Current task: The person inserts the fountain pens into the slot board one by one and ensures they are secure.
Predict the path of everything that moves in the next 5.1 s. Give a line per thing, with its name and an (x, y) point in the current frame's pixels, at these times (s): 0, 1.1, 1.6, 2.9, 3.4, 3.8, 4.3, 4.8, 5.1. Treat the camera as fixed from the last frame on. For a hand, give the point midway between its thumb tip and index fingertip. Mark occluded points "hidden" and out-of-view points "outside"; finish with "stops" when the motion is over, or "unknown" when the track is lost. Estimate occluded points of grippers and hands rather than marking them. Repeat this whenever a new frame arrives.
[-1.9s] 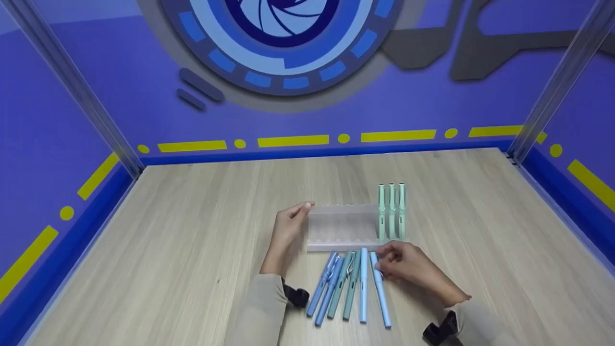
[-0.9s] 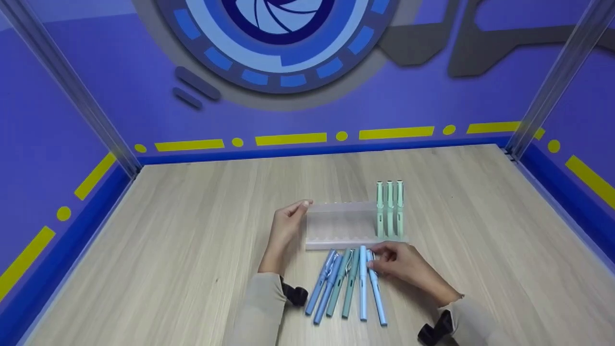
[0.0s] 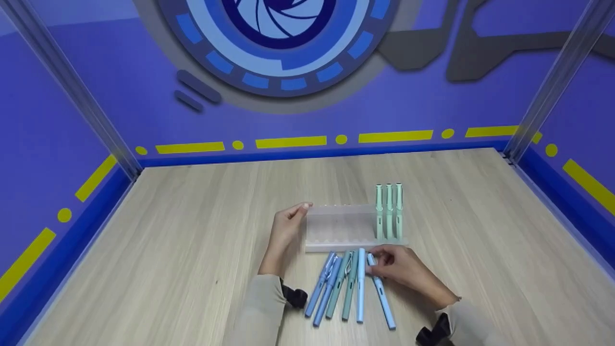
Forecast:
light blue fountain pen: (381, 291) (387, 288) (387, 282) (384, 241) (379, 226) (377, 216) (374, 212) (373, 215) (372, 217)
right hand: (370, 264) (372, 260) (373, 253) (380, 216) (380, 203) (381, 194) (379, 194) (377, 198) (375, 201)

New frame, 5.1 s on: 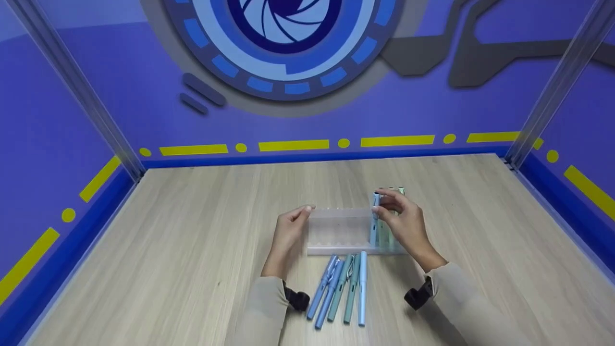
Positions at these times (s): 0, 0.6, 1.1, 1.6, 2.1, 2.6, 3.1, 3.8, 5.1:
right hand: (378, 204) (376, 204) (374, 204) (374, 201) (374, 199) (372, 198) (373, 198) (380, 214) (368, 268)

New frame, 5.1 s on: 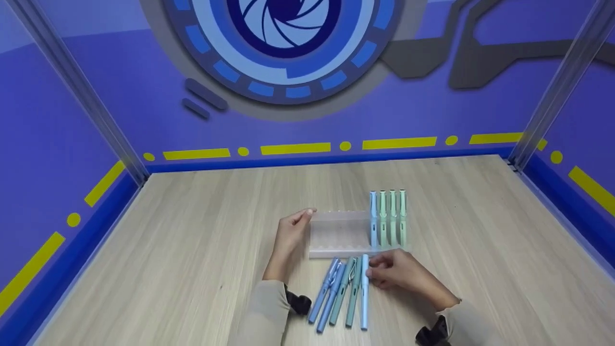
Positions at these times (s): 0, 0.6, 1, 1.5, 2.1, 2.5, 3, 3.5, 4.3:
light blue fountain pen: (365, 292) (364, 292) (365, 293) (364, 293) (371, 295) (376, 296) (378, 295) (380, 299) (381, 299)

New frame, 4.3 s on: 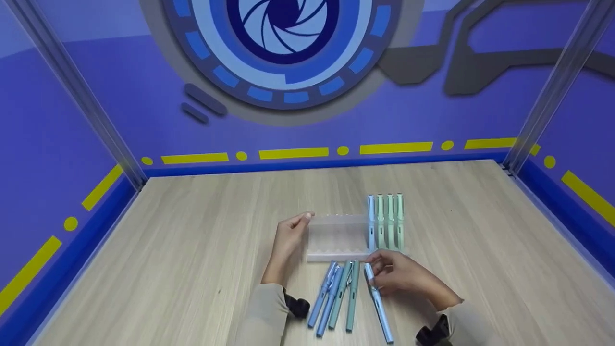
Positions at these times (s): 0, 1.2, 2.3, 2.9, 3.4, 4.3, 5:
light blue fountain pen: (379, 303) (372, 258) (368, 224) (364, 226) stops
right hand: (371, 276) (373, 233) (374, 206) (369, 209) (367, 210) (363, 207) (362, 206)

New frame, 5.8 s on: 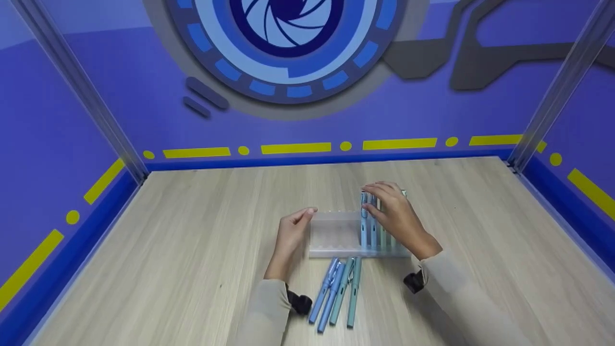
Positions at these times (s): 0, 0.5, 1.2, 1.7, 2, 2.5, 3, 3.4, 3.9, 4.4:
right hand: (365, 201) (364, 218) (355, 264) (355, 272) (356, 273) (354, 274) (358, 273) (360, 268) (361, 262) (361, 254)

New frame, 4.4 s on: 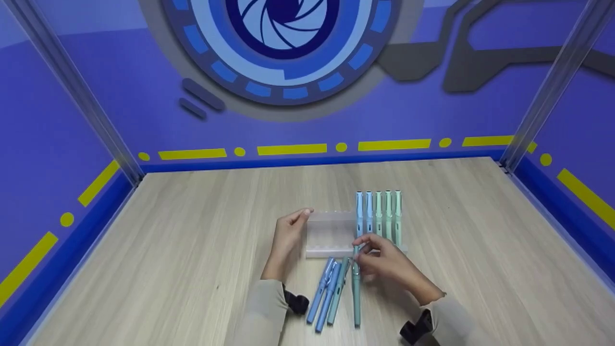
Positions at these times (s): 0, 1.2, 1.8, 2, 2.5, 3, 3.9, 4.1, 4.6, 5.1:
dark green fountain pen: (357, 286) (358, 249) (355, 230) (356, 225) (356, 219) (354, 222) stops
right hand: (358, 253) (358, 221) (362, 205) (362, 201) (362, 199) (359, 205) (356, 207) (355, 206) stops

